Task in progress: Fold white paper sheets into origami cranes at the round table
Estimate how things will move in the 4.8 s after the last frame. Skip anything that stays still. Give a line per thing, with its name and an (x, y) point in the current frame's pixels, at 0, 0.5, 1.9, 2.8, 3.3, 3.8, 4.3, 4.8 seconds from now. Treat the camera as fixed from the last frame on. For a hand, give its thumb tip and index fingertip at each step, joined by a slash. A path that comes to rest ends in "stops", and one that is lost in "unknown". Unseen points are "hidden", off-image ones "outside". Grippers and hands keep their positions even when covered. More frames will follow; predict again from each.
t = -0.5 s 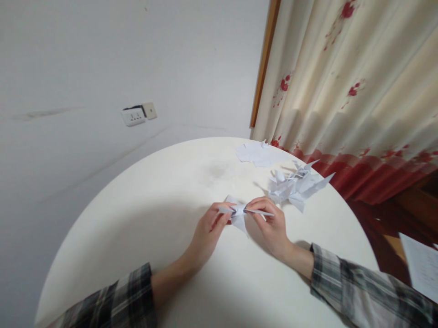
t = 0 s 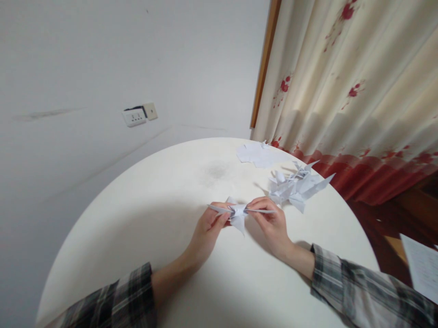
white origami paper crane: (239, 211) (240, 214) (237, 225) stops
left hand: (232, 212)/(231, 214) (230, 216)/(232, 219) (225, 228)/(237, 227) (226, 229)/(228, 236) (226, 229)/(227, 236) (226, 229)/(229, 232) (222, 230)/(240, 230) (225, 229)/(229, 234)
right hand: (251, 210)/(249, 213) (251, 211)/(251, 213) (245, 227)/(243, 226) stops

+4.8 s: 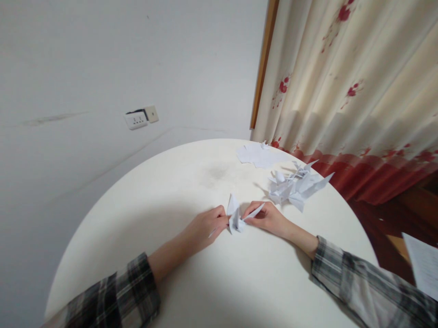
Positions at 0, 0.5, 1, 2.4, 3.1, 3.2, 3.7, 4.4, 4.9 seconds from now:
white origami paper crane: (237, 220) (238, 213) (238, 209) (233, 208) (236, 221) (236, 223) (235, 215) (234, 218) (236, 225)
left hand: (226, 224)/(230, 229) (225, 214)/(232, 214) (227, 209)/(226, 212) (227, 211)/(227, 203) (231, 227)/(229, 224) (230, 228)/(230, 224) (228, 217)/(228, 220) (229, 224)/(222, 224) (229, 230)/(221, 229)
right hand: (244, 221)/(243, 220) (250, 213)/(244, 213) (250, 209)/(248, 210) (244, 221)/(245, 194) (240, 227)/(245, 218) (240, 228)/(245, 219) (244, 216)/(243, 214) stops

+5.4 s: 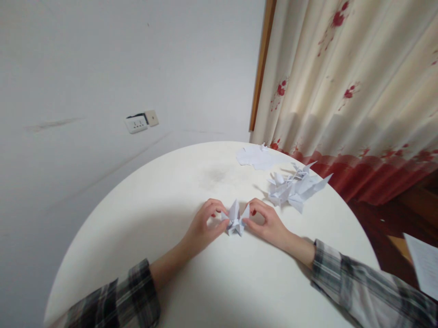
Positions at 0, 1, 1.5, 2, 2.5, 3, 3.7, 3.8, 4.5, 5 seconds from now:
white origami paper crane: (235, 222) (239, 219) (242, 221) (241, 221) (244, 220) (244, 220) (245, 220) (245, 220) (242, 220) (241, 218)
left hand: (226, 220)/(227, 218) (226, 217)/(228, 220) (228, 218)/(232, 220) (227, 225)/(241, 223) (230, 222)/(233, 225) (228, 222)/(234, 220) (230, 223)/(233, 225) (230, 223)/(233, 225) (229, 224)/(235, 223) (228, 219)/(229, 224)
right hand: (245, 220)/(249, 220) (248, 212)/(256, 205) (242, 219)/(238, 216) (240, 224)/(235, 224) (243, 221)/(239, 223) (244, 220)/(240, 222) (246, 217)/(242, 219) stops

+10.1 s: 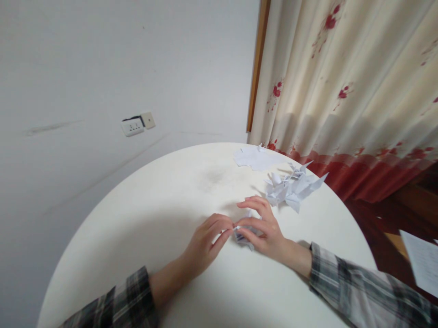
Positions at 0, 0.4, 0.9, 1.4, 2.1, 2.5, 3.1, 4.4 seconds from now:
white origami paper crane: (244, 230) (243, 229) (239, 226) (236, 222) (232, 222) (233, 223) (233, 223) (236, 215)
left hand: (230, 230)/(232, 234) (230, 231)/(232, 235) (224, 222)/(227, 226) (224, 224)/(223, 219) (221, 223)/(221, 224) (221, 226)/(219, 229) (222, 224)/(219, 225) (225, 219)/(220, 215)
right hand: (240, 230)/(236, 228) (241, 230)/(236, 230) (246, 222)/(247, 201) (242, 220)/(243, 204) (241, 224)/(243, 220) (243, 226)/(245, 222) (244, 227)/(247, 224) (253, 216)/(251, 216)

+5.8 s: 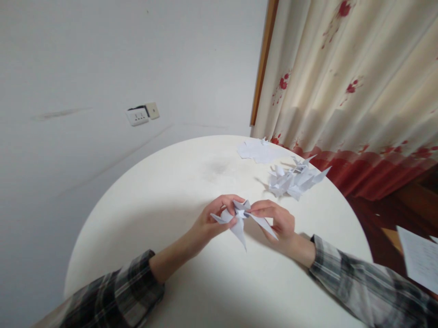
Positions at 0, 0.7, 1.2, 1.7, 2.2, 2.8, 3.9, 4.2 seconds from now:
white origami paper crane: (240, 217) (234, 214) (231, 214) (233, 220) (238, 222) (240, 229) (237, 222) (239, 228)
left hand: (237, 220)/(232, 217) (236, 212)/(221, 213) (236, 212)/(229, 201) (240, 222)/(236, 216) (242, 232)/(242, 222) (244, 237)/(244, 232) (239, 229)/(238, 226) (241, 238)/(241, 231)
right hand: (261, 217)/(253, 219) (257, 217)/(249, 219) (250, 217)/(243, 214) (257, 219)/(239, 216) (251, 210)/(242, 200) (248, 216)/(238, 206) (249, 208)/(242, 211) (251, 210)/(243, 204)

